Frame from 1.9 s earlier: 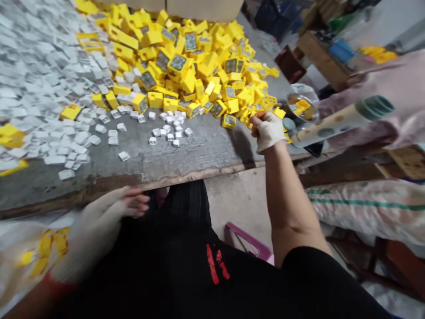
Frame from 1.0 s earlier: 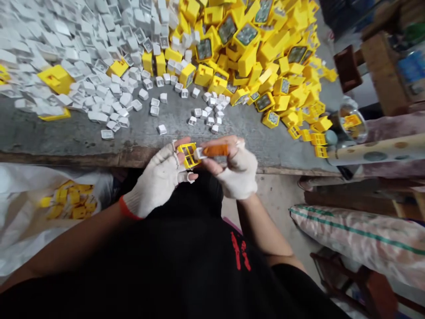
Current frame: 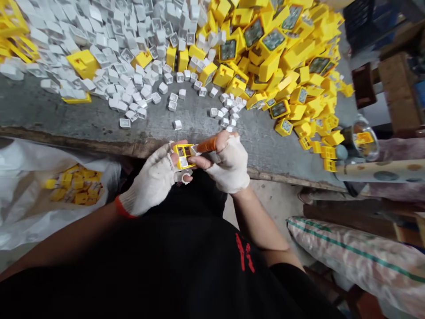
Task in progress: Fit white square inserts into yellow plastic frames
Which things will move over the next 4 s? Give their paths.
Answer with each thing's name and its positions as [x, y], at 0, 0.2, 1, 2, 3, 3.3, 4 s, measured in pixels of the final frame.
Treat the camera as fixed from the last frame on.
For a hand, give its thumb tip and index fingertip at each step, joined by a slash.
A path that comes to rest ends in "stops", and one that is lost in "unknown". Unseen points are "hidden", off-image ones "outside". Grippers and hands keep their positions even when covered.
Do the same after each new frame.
yellow four-pane frame: [185, 156] [184, 167] [152, 160] [173, 160] [159, 151] [162, 153] [166, 150]
yellow plastic housing: [208, 73] [208, 73] [208, 73] [208, 73] [208, 73] [208, 73] [206, 122]
white square insert: [183, 162] [185, 172] [149, 165] [169, 163] [154, 155] [157, 158] [161, 154]
white square insert: [194, 151] [192, 155] [150, 154] hidden hidden [165, 147] [170, 145]
white square insert: [177, 125] [177, 125] [177, 126] [179, 170] [162, 156] [165, 158] [170, 154]
white square insert: [172, 106] [172, 106] [172, 106] [172, 106] [165, 137] [158, 147] [161, 145]
left hand: [187, 152]/[184, 146] [186, 166]/[182, 153] [147, 153]/[153, 151] [172, 146]/[178, 150] [154, 140]/[161, 142] [158, 144]/[163, 144] [167, 142]/[164, 143]
right hand: [186, 157]/[194, 151] [183, 160]/[190, 158] [178, 131]/[170, 121] [181, 178]/[177, 170] [163, 142]/[163, 138] [172, 135]/[162, 131] [206, 130]/[209, 104]

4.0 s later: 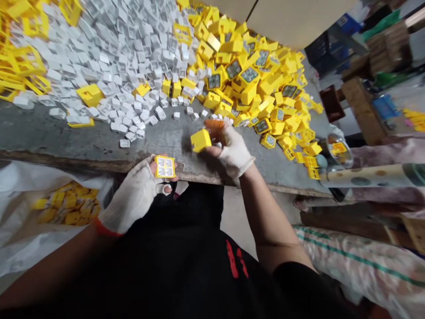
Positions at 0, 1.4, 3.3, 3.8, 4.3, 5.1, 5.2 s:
yellow four-pane frame: [165, 167] [177, 181] hidden hidden hidden hidden hidden
yellow four-pane frame: hidden hidden hidden [227, 160] [185, 163] [197, 170] [194, 170]
yellow plastic housing: [201, 140] [186, 181] hidden hidden hidden hidden hidden
white square insert: hidden [227, 142] [227, 142] [227, 142] [223, 145] [200, 175] [197, 175]
right hand: [201, 147]/[202, 124] [182, 192]/[175, 177] [289, 144]/[289, 149] [236, 167]/[237, 167] [222, 148]/[223, 143] [225, 148]/[225, 139] [220, 143]/[224, 135]

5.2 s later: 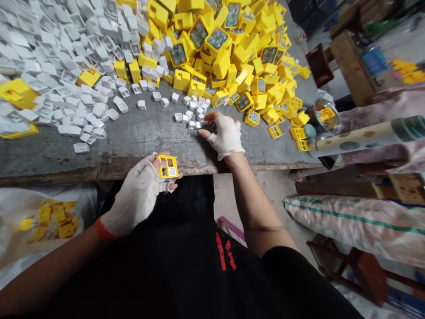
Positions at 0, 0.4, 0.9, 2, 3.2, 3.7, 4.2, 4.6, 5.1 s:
yellow four-pane frame: [167, 167] [168, 168] [173, 176] [165, 172] [158, 159] [154, 168] [141, 157] [131, 149] [155, 171]
yellow plastic housing: [197, 89] [197, 89] [197, 89] [197, 89] [197, 89] [197, 89] [197, 89] [197, 113] [198, 151]
white square insert: [172, 172] [173, 173] [177, 182] [169, 177] hidden hidden hidden [135, 155] [160, 176]
white square insert: [199, 125] [200, 140] [178, 172] [170, 169] hidden hidden hidden [135, 147] [158, 166]
white square insert: [192, 125] [192, 125] [192, 125] [187, 144] hidden hidden hidden [120, 145] [149, 178]
white square insert: hidden hidden hidden hidden [174, 155] [161, 170] [148, 150] [128, 141] [150, 166]
left hand: [168, 157]/[166, 157] [164, 157]/[168, 160] [170, 163]/[172, 166] [156, 160]/[165, 165] [158, 164]/[150, 148] [160, 177]/[148, 158] unknown
right hand: [199, 131]/[202, 121] [195, 144]/[199, 137] [181, 181]/[175, 172] [188, 148]/[185, 145] [174, 161]/[176, 157] [162, 175]/[160, 173] [155, 159]/[150, 153] [200, 93]/[199, 87] [201, 142]/[193, 141]

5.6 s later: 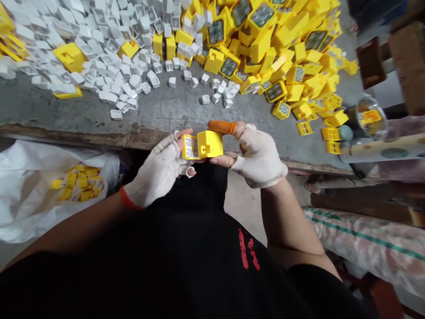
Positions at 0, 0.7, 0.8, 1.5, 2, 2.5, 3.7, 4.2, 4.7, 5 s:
yellow four-pane frame: [189, 147] [183, 154] [179, 154] [173, 158] hidden hidden hidden hidden hidden hidden
yellow four-pane frame: [304, 128] [304, 128] [304, 128] [304, 128] [304, 128] [304, 128] [304, 128] [304, 128] [264, 124] [205, 131]
yellow plastic housing: [210, 144] [191, 153] [191, 154] [185, 158] [177, 166] [170, 174] [154, 199] hidden hidden hidden
right hand: [204, 159]/[207, 129] [191, 168]/[189, 144] [186, 170]/[187, 140] [184, 157]/[179, 131] unknown

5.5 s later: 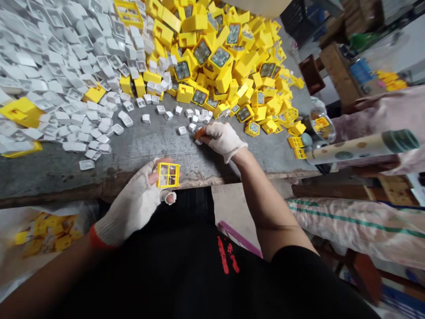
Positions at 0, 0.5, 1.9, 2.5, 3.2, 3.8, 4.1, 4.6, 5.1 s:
yellow four-pane frame: [168, 175] [175, 174] [171, 171] [172, 173] [164, 182] [165, 188] [164, 198] [152, 179] [146, 182]
white square insert: [199, 141] [195, 145] [193, 153] [191, 158] [163, 187] [167, 192] [163, 203] [149, 183] [143, 186]
white square insert: [181, 130] [181, 130] [181, 130] [181, 130] [181, 130] [173, 177] [170, 190] [155, 176] [150, 178]
white square insert: hidden hidden hidden hidden hidden [176, 141] [176, 141] [172, 144] [130, 184]
left hand: [165, 169]/[166, 162] [169, 164]/[172, 164] [160, 164]/[168, 162] [166, 167]/[167, 163] [160, 177]/[157, 171] [163, 183]/[161, 179] [163, 189]/[165, 186] [143, 170]/[152, 175] [139, 175]/[146, 179]
right hand: [200, 138]/[194, 138] [197, 153]/[196, 150] [192, 152]/[190, 153] [189, 162]/[188, 161] [180, 166]/[176, 158] [176, 179]/[174, 172] [176, 195]/[171, 186] [173, 145]/[171, 143] [179, 127]/[166, 122]

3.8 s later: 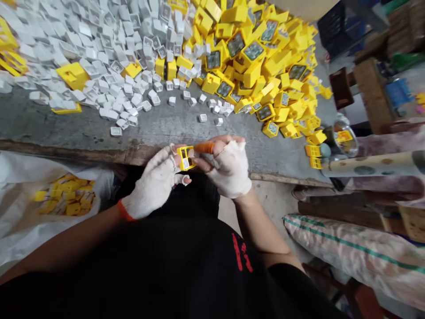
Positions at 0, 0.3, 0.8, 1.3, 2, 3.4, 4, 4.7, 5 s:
yellow four-pane frame: [186, 158] [183, 167] [173, 151] [167, 153] [172, 155] [75, 165] [130, 155] [180, 159] [184, 163]
yellow plastic housing: [73, 75] [73, 75] [73, 75] [73, 75] [73, 75] [79, 89] [200, 143] [196, 156] [198, 163]
white square insert: [186, 163] [181, 173] [168, 155] [163, 157] hidden [77, 171] [126, 161] hidden hidden
white square insert: [192, 152] [188, 164] [176, 148] [171, 148] hidden [64, 158] [131, 151] hidden hidden
white square insert: [203, 118] [203, 118] [197, 122] [160, 145] hidden [35, 164] [115, 150] hidden hidden
white square insert: hidden hidden [193, 102] [191, 100] [181, 153] [66, 165] [130, 161] hidden hidden
left hand: [185, 152]/[181, 151] [183, 159]/[183, 159] [165, 142]/[172, 148] [160, 146]/[167, 150] [172, 165]/[167, 146] [53, 164]/[74, 155] [117, 144]/[128, 149] [183, 150]/[184, 147] [193, 160]/[192, 154]
right hand: [194, 155]/[191, 150] [191, 170]/[187, 163] [194, 127]/[192, 126] [201, 112]/[190, 106] [171, 160]/[185, 153] [72, 85]/[69, 86] [194, 137]/[189, 133] [189, 170]/[192, 138] [189, 178]/[192, 147]

